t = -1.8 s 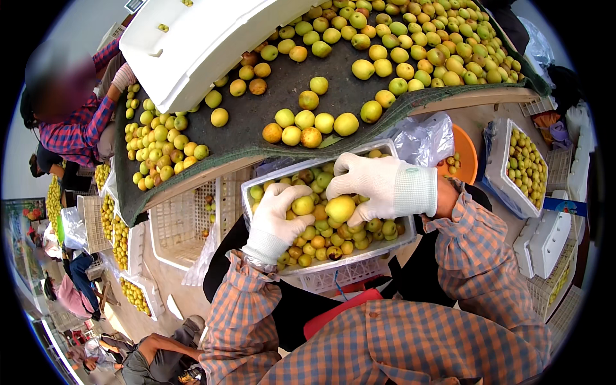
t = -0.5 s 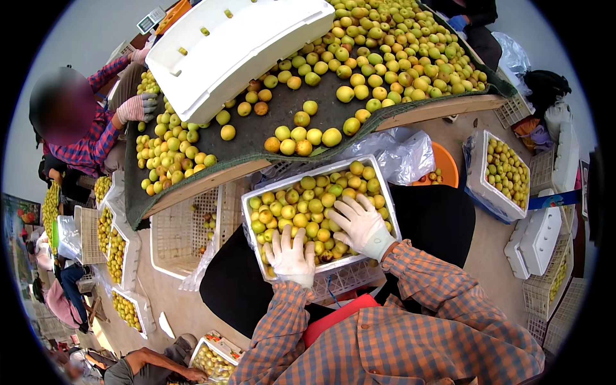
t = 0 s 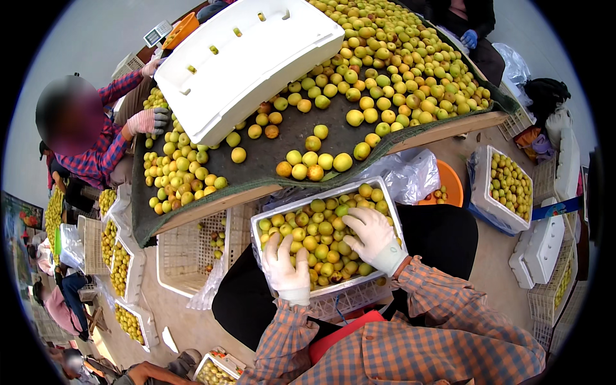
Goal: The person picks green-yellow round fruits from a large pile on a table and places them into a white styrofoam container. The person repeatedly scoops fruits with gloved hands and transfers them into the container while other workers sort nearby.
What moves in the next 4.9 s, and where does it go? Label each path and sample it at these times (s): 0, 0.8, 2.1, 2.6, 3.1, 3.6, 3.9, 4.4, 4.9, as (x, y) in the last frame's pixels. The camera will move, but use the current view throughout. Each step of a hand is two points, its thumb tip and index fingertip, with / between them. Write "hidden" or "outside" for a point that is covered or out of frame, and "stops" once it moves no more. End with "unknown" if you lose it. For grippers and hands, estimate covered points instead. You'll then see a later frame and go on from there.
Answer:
bunch of yellow-green fruits: (313, 163) (314, 158) (322, 218) hidden hidden hidden hidden hidden hidden
left hand: (301, 249)/(289, 235) (303, 177)/(307, 149) (325, 235)/(318, 197) (298, 256)/(292, 235) (319, 238)/(313, 218) (314, 239)/(309, 224) (303, 219)/(300, 203) (266, 137)/(266, 119) (241, 163)/(239, 157)
right hand: (347, 238)/(346, 215) (331, 170)/(321, 135) (332, 229)/(322, 196) (351, 243)/(345, 226) (348, 239)/(349, 227) (329, 231)/(326, 218) (346, 157)/(342, 134) (341, 155)/(341, 144) (331, 145)/(330, 135)

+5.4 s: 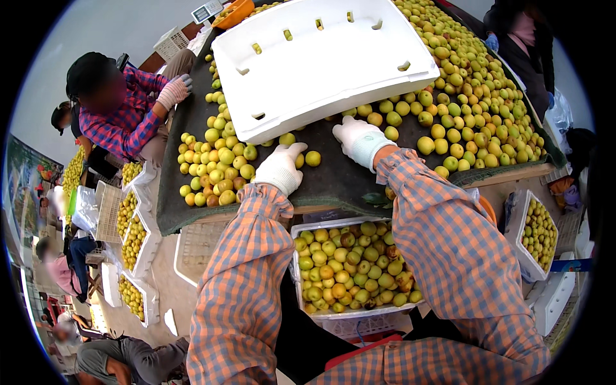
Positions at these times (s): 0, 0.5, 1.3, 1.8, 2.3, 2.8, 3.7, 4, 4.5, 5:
handful of yellow and orange fruits: (327, 164) (306, 177) (396, 196) (433, 182) (354, 188) (390, 269) hidden hidden hidden hidden
handful of yellow fruits: hidden (261, 188) (261, 188) (272, 188) (286, 189) (340, 255) hidden hidden hidden hidden
left hand: (297, 174)/(301, 148) (235, 177)/(233, 173) (270, 182)/(270, 171) (289, 194)/(283, 183) (304, 191)/(297, 185) (355, 251)/(344, 243) (376, 239)/(373, 218) (376, 245)/(374, 222) (328, 257)/(324, 240) (312, 273)/(306, 259)
right hand: (343, 148)/(343, 138) (322, 183)/(316, 170) (414, 184)/(407, 165) (406, 160)/(395, 157) (357, 189)/(335, 181) (382, 258)/(378, 238) (378, 290)/(372, 268) (386, 282)/(382, 266) (392, 184)/(387, 176) (383, 270)/(379, 254)

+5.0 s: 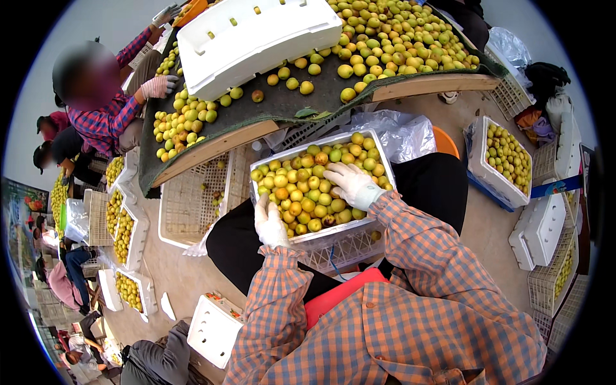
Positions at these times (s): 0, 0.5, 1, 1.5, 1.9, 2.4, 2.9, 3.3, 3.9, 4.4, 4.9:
round yellow fruit: hidden hidden (295, 187) (306, 202) (290, 208) (284, 207) (212, 194) hidden hidden hidden hidden
left hand: (270, 202)/(264, 192) (289, 186)/(278, 172) (307, 192)/(284, 169) (315, 209)/(299, 188) (300, 210)/(287, 198) (284, 205)/(275, 199) (202, 191)/(194, 186) (292, 177)/(287, 162) (303, 189)/(302, 163) (304, 179)/(303, 160) (298, 172)/(295, 157)
right hand: (336, 190)/(327, 174) (350, 209)/(347, 199) (351, 198)/(349, 191) (353, 199)/(350, 191) (350, 198)/(348, 191) (348, 198)/(345, 191) (349, 197)/(345, 189) (335, 168)/(331, 157) (315, 156)/(311, 146) (335, 83)/(340, 70) (363, 60)/(322, 77)

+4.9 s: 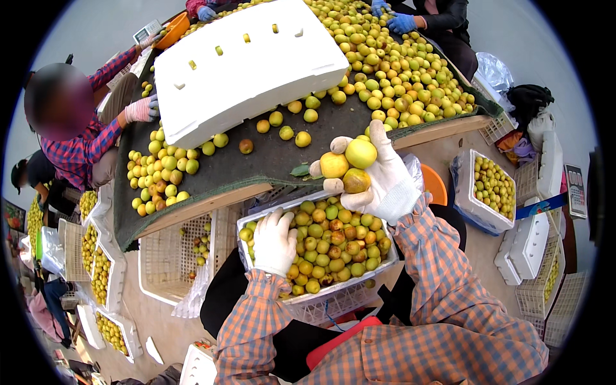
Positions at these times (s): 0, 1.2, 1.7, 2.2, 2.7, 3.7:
orange-yellow fruit: (333, 165) (267, 258) (262, 247) (185, 239) hidden hidden
pair of yellow-green and brownish fruits: (359, 166) (287, 257) (282, 250) (282, 241) (294, 234) hidden
left hand: (293, 231)/(290, 213) (282, 270)/(270, 236) (269, 253)/(267, 234) (175, 236)/(181, 235) (206, 221)/(214, 212) (259, 236)/(258, 227)
right hand: (381, 119)/(338, 143) (295, 233)/(264, 240) (288, 220)/(262, 233) (294, 218)/(270, 216) (286, 250)/(281, 219) (429, 250)/(429, 242)

